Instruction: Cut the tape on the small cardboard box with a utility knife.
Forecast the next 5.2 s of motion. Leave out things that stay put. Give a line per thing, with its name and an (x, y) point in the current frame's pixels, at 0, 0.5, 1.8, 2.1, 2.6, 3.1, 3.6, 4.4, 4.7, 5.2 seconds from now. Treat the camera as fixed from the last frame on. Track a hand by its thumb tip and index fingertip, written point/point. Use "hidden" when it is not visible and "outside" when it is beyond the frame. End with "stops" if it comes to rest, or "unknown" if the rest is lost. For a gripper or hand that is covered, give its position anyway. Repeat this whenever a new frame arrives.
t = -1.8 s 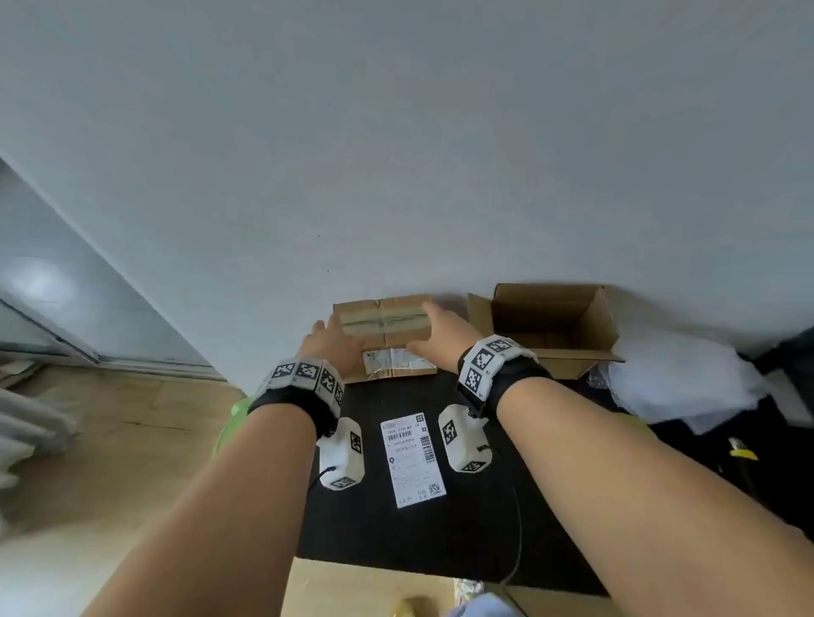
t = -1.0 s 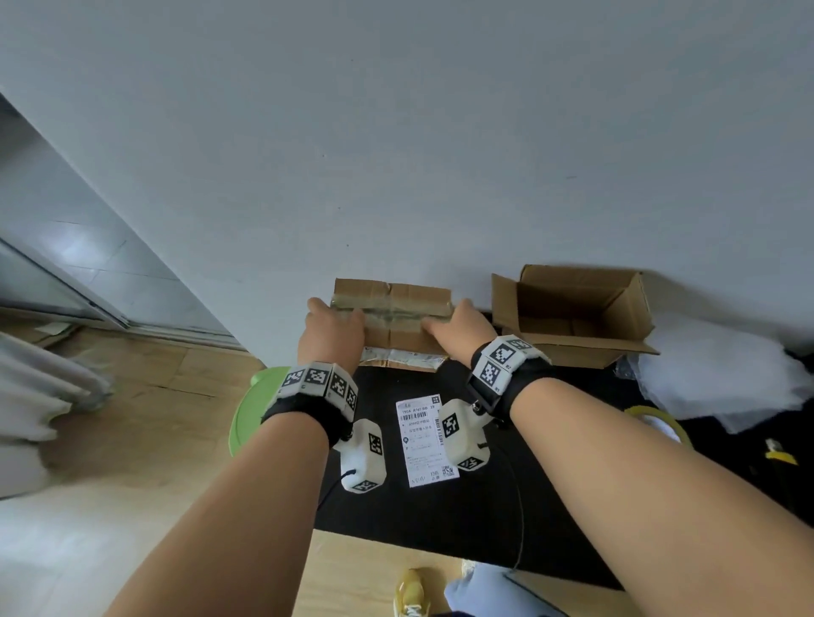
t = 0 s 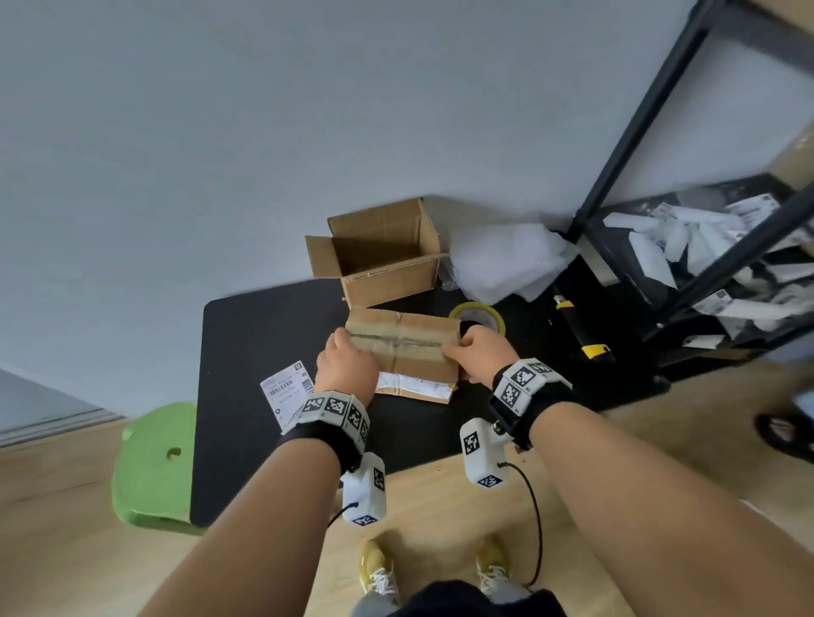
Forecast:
yellow and black utility knife: (581, 327) (556, 321) (484, 289) (427, 301) (377, 325) (387, 330) (424, 331) (487, 339) (490, 320) (451, 332)
left hand: (358, 356)/(349, 334) (511, 333)/(501, 292) (438, 349)/(428, 313) (391, 381)/(386, 345) (364, 393)/(367, 349) (369, 403)/(366, 349) (401, 397)/(403, 351) (433, 389)/(429, 369) (437, 368)/(428, 356) (450, 364)/(434, 361)
right hand: (442, 345)/(456, 357) (566, 329)/(570, 316) (511, 296)/(520, 305) (451, 313)/(452, 309) (401, 325)/(377, 308) (421, 331)/(393, 324) (470, 338)/(438, 330) (548, 347)/(520, 342) (548, 333)/(524, 317) (503, 339)/(471, 328)

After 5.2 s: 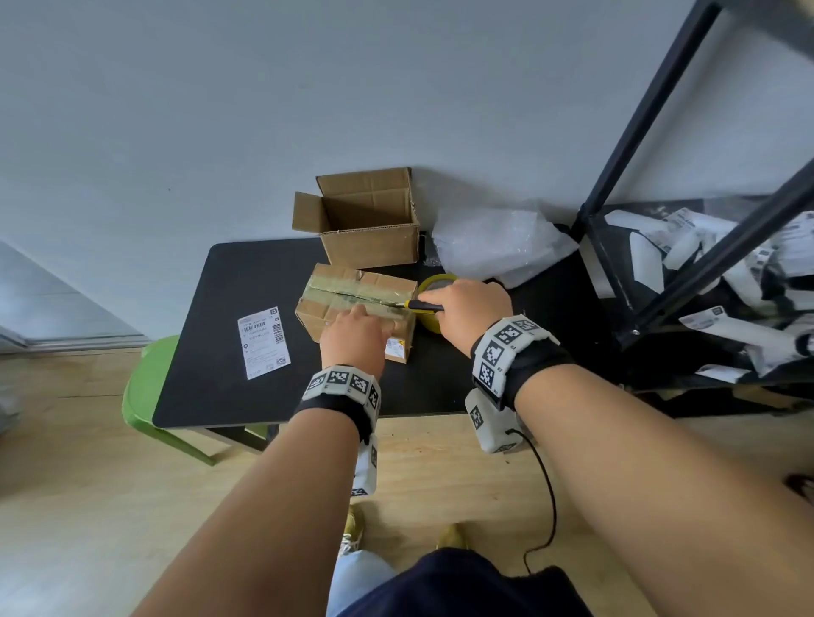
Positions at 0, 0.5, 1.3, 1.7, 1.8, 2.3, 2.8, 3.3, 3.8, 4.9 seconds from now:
yellow and black utility knife: (425, 307) (457, 297) (452, 305) (447, 306) (446, 306) (436, 304) (431, 307) (441, 315) (451, 306) (452, 319)
left hand: (387, 324)/(379, 321) (392, 318)/(382, 297) (393, 324)/(393, 296) (395, 327)/(380, 293) (395, 326)/(378, 294) (393, 331)/(377, 297) (393, 332)/(380, 297) (398, 330)/(391, 302) (396, 316)/(392, 297) (387, 292)/(400, 263)
right hand: (438, 306)/(412, 292) (472, 305)/(464, 306) (465, 311)/(457, 314) (458, 312)/(452, 318) (458, 309)/(456, 322) (444, 304)/(448, 319) (443, 305)/(449, 317) (450, 326)/(461, 338) (457, 314)/(463, 331) (455, 320)/(457, 304)

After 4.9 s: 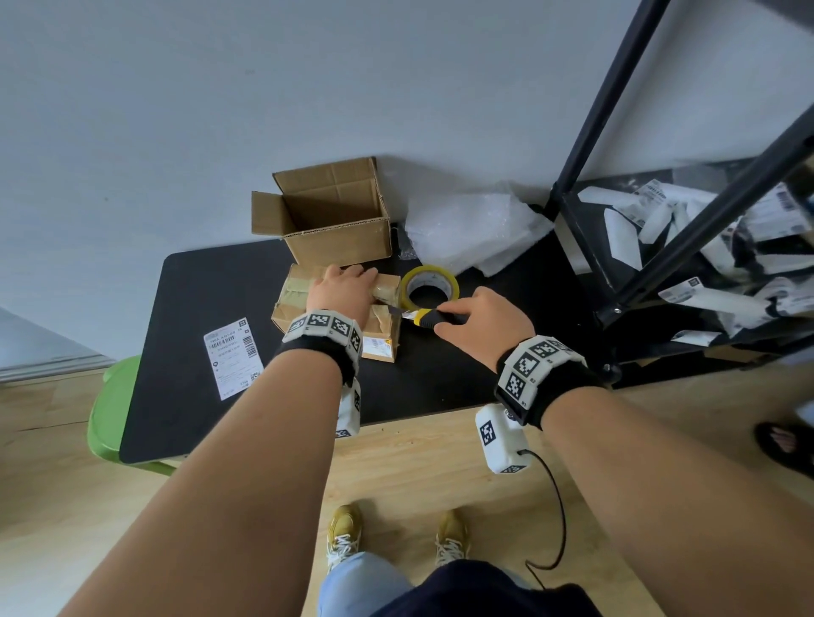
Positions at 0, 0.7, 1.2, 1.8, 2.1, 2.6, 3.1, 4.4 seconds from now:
small taped cardboard box: (337, 312) (338, 316) (343, 325) (351, 329) (345, 348) (354, 321) (354, 327) (326, 304)
yellow and black utility knife: (434, 318) (422, 307) (426, 294) (425, 289) (400, 298) (395, 311) (404, 297) (406, 309)
left hand: (362, 294)/(373, 261) (355, 302)/(364, 268) (352, 308)/(360, 277) (343, 305)/(317, 322) (327, 319)/(315, 341) (322, 312)/(299, 312) (372, 349)/(379, 313) (327, 313)/(342, 282)
right hand: (436, 319)/(438, 301) (428, 310)/(430, 285) (429, 300)/(433, 281) (428, 291)/(437, 303) (405, 289)/(412, 310) (403, 302)/(421, 330) (417, 283)/(427, 317) (419, 309)/(427, 329)

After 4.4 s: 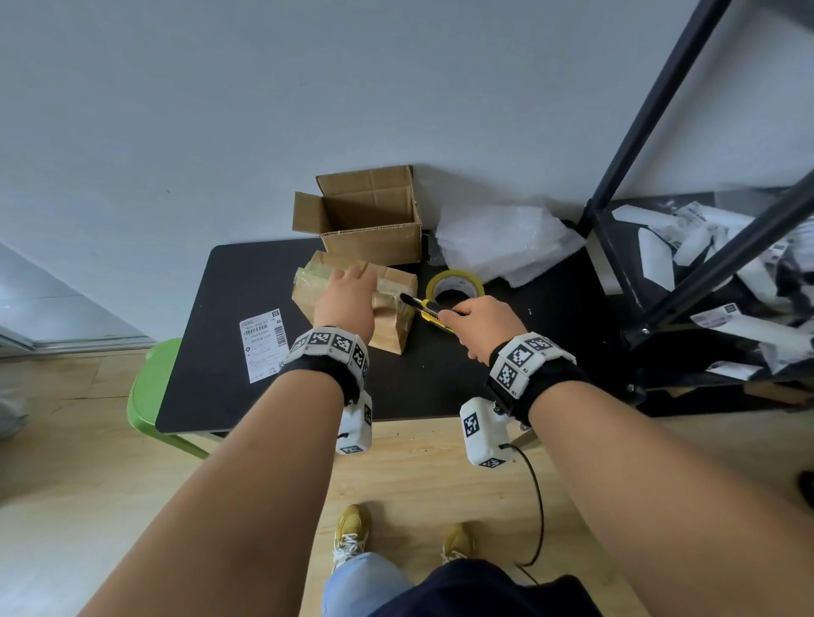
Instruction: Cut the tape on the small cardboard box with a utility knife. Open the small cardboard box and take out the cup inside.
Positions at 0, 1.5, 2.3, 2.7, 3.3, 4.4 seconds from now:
yellow and black utility knife: (430, 310) (437, 311) (431, 311) (439, 303) (505, 314) hidden
left hand: (355, 308)/(371, 281) (367, 284)/(383, 265) (361, 287)/(378, 272) (358, 286)/(375, 273) (370, 294)/(377, 281) (324, 306)/(325, 295)
right hand: (443, 311)/(449, 332) (436, 318)/(444, 320) (435, 323)/(447, 301) (441, 316)/(454, 295) (497, 329)/(523, 322) (377, 286)/(385, 259)

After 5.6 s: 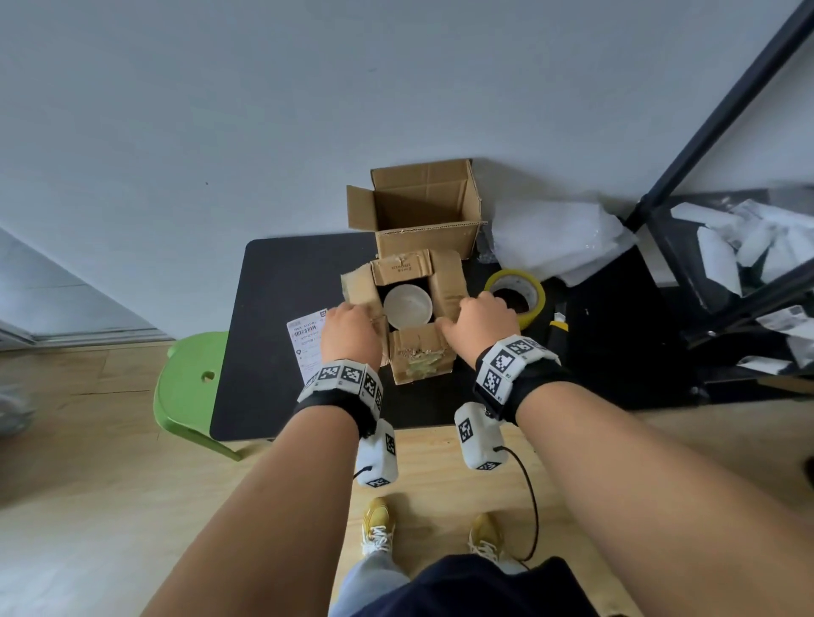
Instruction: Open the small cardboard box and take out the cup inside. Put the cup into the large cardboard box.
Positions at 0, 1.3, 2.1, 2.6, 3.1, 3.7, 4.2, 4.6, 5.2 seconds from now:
pink and white cup: (408, 307) (408, 307) (408, 307) (379, 317) (374, 315) (457, 242) (648, 300) (637, 332) hidden
left hand: (357, 327)/(366, 310) (332, 327)/(315, 285) (370, 338)/(355, 315) (378, 330)/(345, 305) (406, 354)/(340, 307) (427, 316)/(378, 278) (545, 302)/(524, 262) (557, 318)/(545, 275) (481, 295)/(481, 245)
right hand: (445, 314)/(464, 310) (439, 310)/(458, 283) (460, 324)/(466, 289) (418, 326)/(424, 330) (416, 314)/(422, 321) (481, 239)/(487, 252) (629, 310)/(630, 329) (618, 341)/(633, 370) (583, 285)/(587, 280)

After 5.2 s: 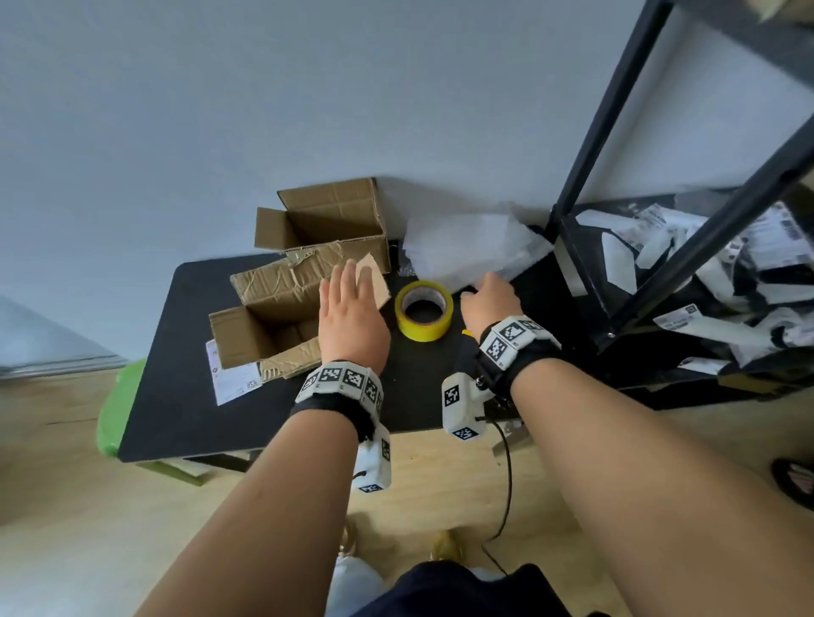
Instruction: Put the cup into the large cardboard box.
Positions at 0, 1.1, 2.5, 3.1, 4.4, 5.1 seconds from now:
small taped cardboard box: (295, 318) (189, 283) (187, 256) stops
pink and white cup: hidden (471, 336) (471, 336) (471, 336) (471, 336) (510, 335)
large open cardboard box: (331, 219) (331, 219) (329, 231) (323, 251) (300, 305) (300, 305)
left hand: (360, 307)/(357, 259) (78, 306)/(74, 287) (268, 237)/(275, 225) (268, 254)/(256, 234) (375, 280)/(378, 247) (446, 327)/(449, 295)
right hand: (469, 293)/(478, 289) (250, 256)/(257, 262) (363, 214)/(365, 202) (378, 229)/(367, 217) (491, 297)/(503, 284) (530, 348)/(535, 358)

